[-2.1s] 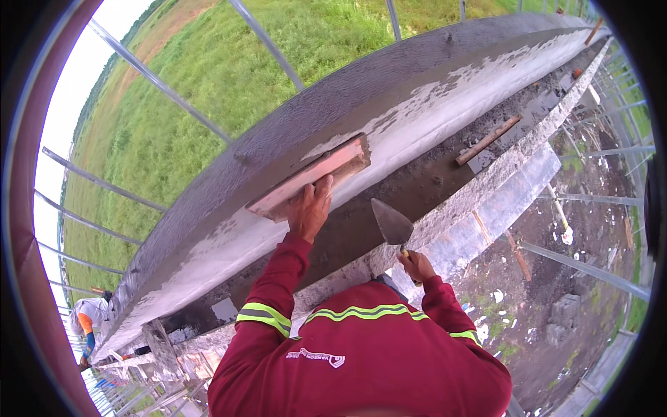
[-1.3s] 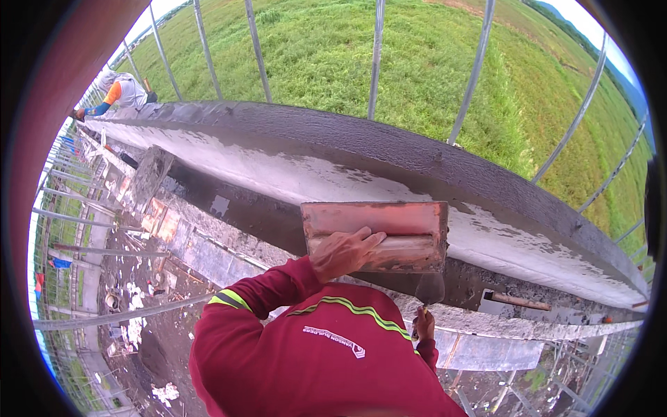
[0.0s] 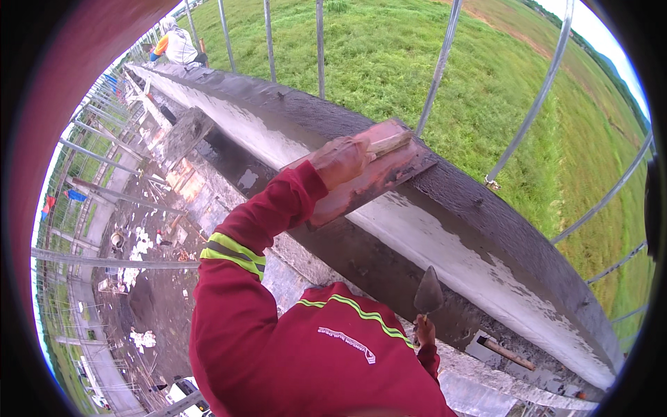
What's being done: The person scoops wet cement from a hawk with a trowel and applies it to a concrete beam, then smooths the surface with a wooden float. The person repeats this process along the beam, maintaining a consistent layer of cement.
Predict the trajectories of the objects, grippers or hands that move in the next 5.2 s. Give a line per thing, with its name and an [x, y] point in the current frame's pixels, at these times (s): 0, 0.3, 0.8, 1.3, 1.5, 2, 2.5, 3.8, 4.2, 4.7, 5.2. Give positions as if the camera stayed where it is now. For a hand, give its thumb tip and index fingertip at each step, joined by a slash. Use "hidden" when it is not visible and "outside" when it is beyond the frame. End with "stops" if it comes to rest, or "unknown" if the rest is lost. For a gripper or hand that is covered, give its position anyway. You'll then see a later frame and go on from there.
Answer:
reddish wooden float: [362, 170] [277, 138] [319, 180] [302, 225] [302, 224] [239, 177] [202, 153] [254, 90] [266, 94] [236, 87] [241, 86]
pointed metal trowel: [428, 296] [428, 306] [430, 305] [417, 301] [407, 287] [347, 254] [335, 241] [327, 241] [321, 237] [316, 241] [318, 233]
left hand: [370, 155]/[360, 148] [268, 123]/[260, 125] [306, 175]/[314, 172] [291, 221]/[299, 227] [287, 221]/[293, 225] [231, 178]/[233, 186] [194, 156]/[195, 160] [251, 85]/[258, 80] [266, 93]/[272, 88] [230, 84]/[238, 77] [239, 82]/[242, 79]
right hand: [419, 316]/[416, 324] [418, 323]/[414, 330] [417, 319]/[411, 330] [404, 319]/[407, 328] [396, 310]/[399, 316] [340, 279]/[348, 285] [326, 266]/[339, 269] [308, 257]/[320, 264] [296, 254]/[307, 260] [289, 255]/[301, 262] [292, 248]/[302, 255]

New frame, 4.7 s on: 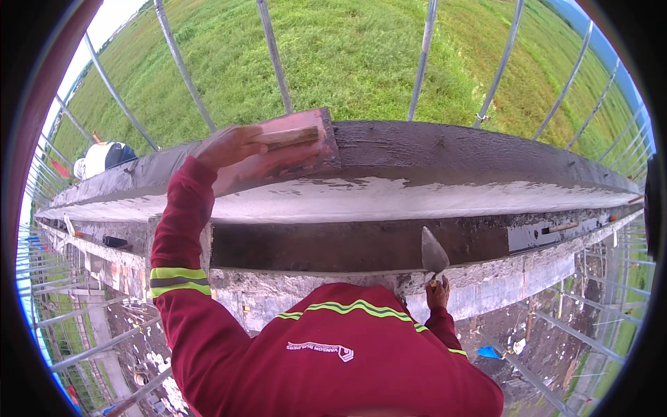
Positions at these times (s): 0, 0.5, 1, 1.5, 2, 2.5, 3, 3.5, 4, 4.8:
reddish wooden float: [271, 150] [308, 144] [362, 141] [230, 166] [315, 174] [221, 186] [234, 177] [251, 177] [286, 175] [348, 167]
pointed metal trowel: [435, 256] [434, 249] [438, 246] [427, 238] [427, 235] [418, 246] [407, 242] [404, 240] stops
left hand: [262, 150]/[257, 134] [305, 139]/[295, 132] [370, 139]/[358, 129] [226, 160]/[221, 155] [320, 158]/[305, 157] [213, 168]/[205, 176] [224, 165]/[215, 171] [242, 165]/[231, 168] [285, 157]/[273, 159] [361, 155]/[346, 150]
right hand: [424, 285]/[434, 282] [424, 278]/[432, 276] [428, 273]/[436, 273] [424, 267]/[431, 264] [424, 265]/[432, 259] [419, 274]/[427, 271] [411, 271]/[420, 270] [409, 266]/[417, 264] [406, 264]/[414, 260] [404, 264]/[412, 262]

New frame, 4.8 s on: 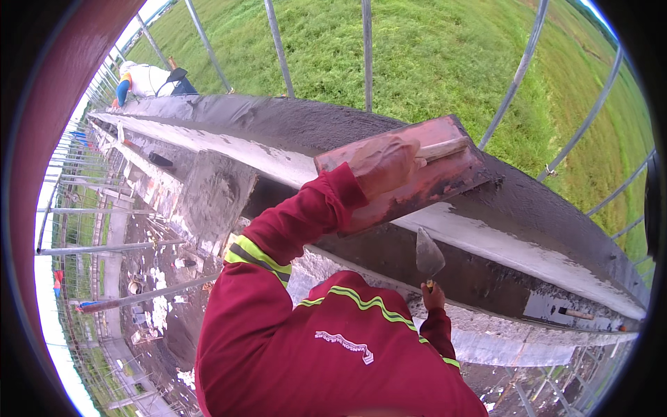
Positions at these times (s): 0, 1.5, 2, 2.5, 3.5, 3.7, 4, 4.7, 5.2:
reddish wooden float: [402, 171] [530, 175] [477, 145] [351, 133] [391, 162] [424, 183] [463, 206] [484, 221] [363, 167]
pointed metal trowel: [429, 257] [434, 269] [432, 273] [426, 271] [427, 274] [428, 276] [427, 276] [434, 277] [430, 272]
left hand: [419, 164]/[406, 154] [543, 172]/[537, 160] [489, 142]/[482, 129] [354, 125]/[343, 118] [384, 159]/[375, 147] [415, 180]/[408, 164] [459, 206]/[451, 189] [500, 226]/[490, 214] [368, 164]/[356, 155]
right hand: [421, 284]/[430, 284] [420, 291]/[425, 296] [417, 297]/[424, 302] [416, 296]/[423, 300] [415, 299]/[423, 303] [414, 301]/[422, 304] [413, 300]/[419, 304] [420, 300]/[427, 301] [420, 300]/[429, 302]

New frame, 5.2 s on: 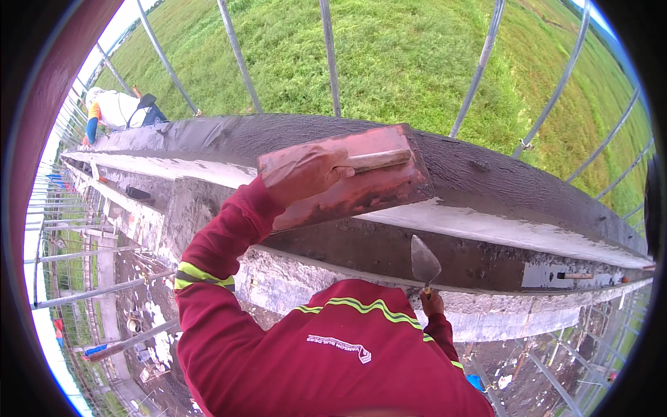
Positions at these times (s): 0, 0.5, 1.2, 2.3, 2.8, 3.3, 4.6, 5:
reddish wooden float: [346, 175] [237, 172] [314, 164] [468, 134] [517, 161] [416, 139] [407, 181] [411, 217]
pointed metal trowel: [424, 264] [423, 264] [424, 260] [430, 269] [437, 265] [429, 264] [441, 252] [449, 255]
left hand: [351, 172]/[337, 164] [236, 152]/[229, 156] [318, 146]/[304, 146] [475, 128]/[465, 117] [528, 154]/[521, 143] [426, 129]/[412, 121] [406, 164]/[388, 163] [416, 198]/[397, 198]
right hand: [419, 293]/[428, 293] [418, 290]/[426, 291] [421, 287]/[429, 288] [419, 293]/[424, 296] [424, 289]/[428, 292] [421, 290]/[427, 293] [446, 282]/[450, 277] [453, 284]/[458, 281]

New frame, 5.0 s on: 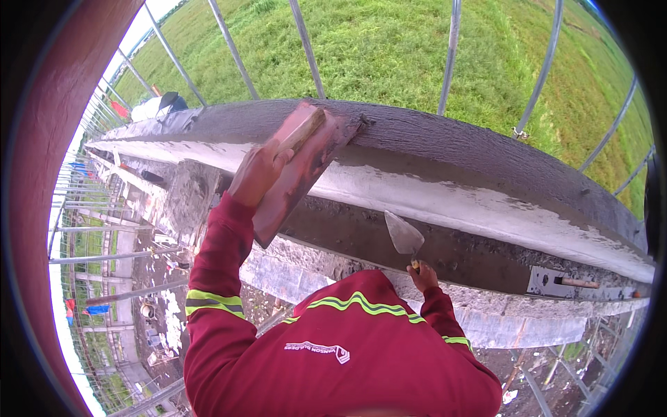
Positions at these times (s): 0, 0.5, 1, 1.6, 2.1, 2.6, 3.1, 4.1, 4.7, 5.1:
reddish wooden float: [291, 168] [324, 198] [368, 171] [271, 185] [372, 171] [265, 159] [283, 117] [227, 134] [348, 100] [333, 104]
left hand: [290, 151]/[280, 153] [330, 184]/[319, 176] [377, 151]/[362, 146] [259, 184]/[252, 180] [379, 169]/[365, 159] [254, 157]/[249, 150] [279, 115]/[281, 102] [222, 122]/[219, 125] [353, 91]/[348, 86] [338, 95]/[329, 91]
right hand: [407, 268]/[417, 266] [406, 268]/[414, 266] [408, 265]/[416, 262] [409, 269]/[417, 266] [409, 268]/[418, 266] [403, 272]/[414, 273] stops

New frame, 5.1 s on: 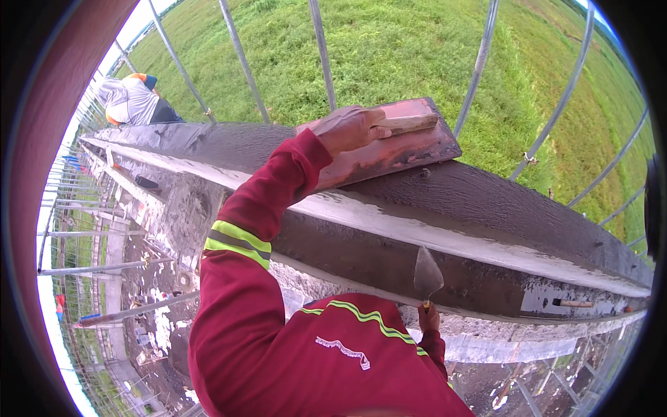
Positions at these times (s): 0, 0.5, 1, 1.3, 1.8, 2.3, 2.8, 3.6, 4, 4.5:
reddish wooden float: [379, 142] [220, 157] [252, 98] [271, 118] [335, 138] [489, 177] [371, 151] [318, 110] [333, 158] [307, 145]
pointed metal trowel: [427, 276] [407, 280] [401, 276] [400, 299] [396, 303] [406, 289] [406, 289] [393, 280] [389, 278] [395, 283]
left hand: [387, 132]/[375, 125] [215, 146]/[213, 140] [255, 89]/[248, 99] [272, 108]/[264, 120] [340, 127]/[324, 137] [504, 170]/[495, 184] [383, 147]/[381, 156] [306, 99]/[304, 93] [325, 150]/[325, 140] [272, 145]/[281, 128]
right hand: [418, 304]/[426, 306] [395, 308]/[403, 311] [387, 306]/[397, 309] [385, 324]/[393, 329] [377, 324]/[386, 330] [383, 312]/[389, 319] [383, 312]/[393, 315] [374, 307]/[383, 311] [369, 303]/[377, 309] [373, 308]/[380, 314]

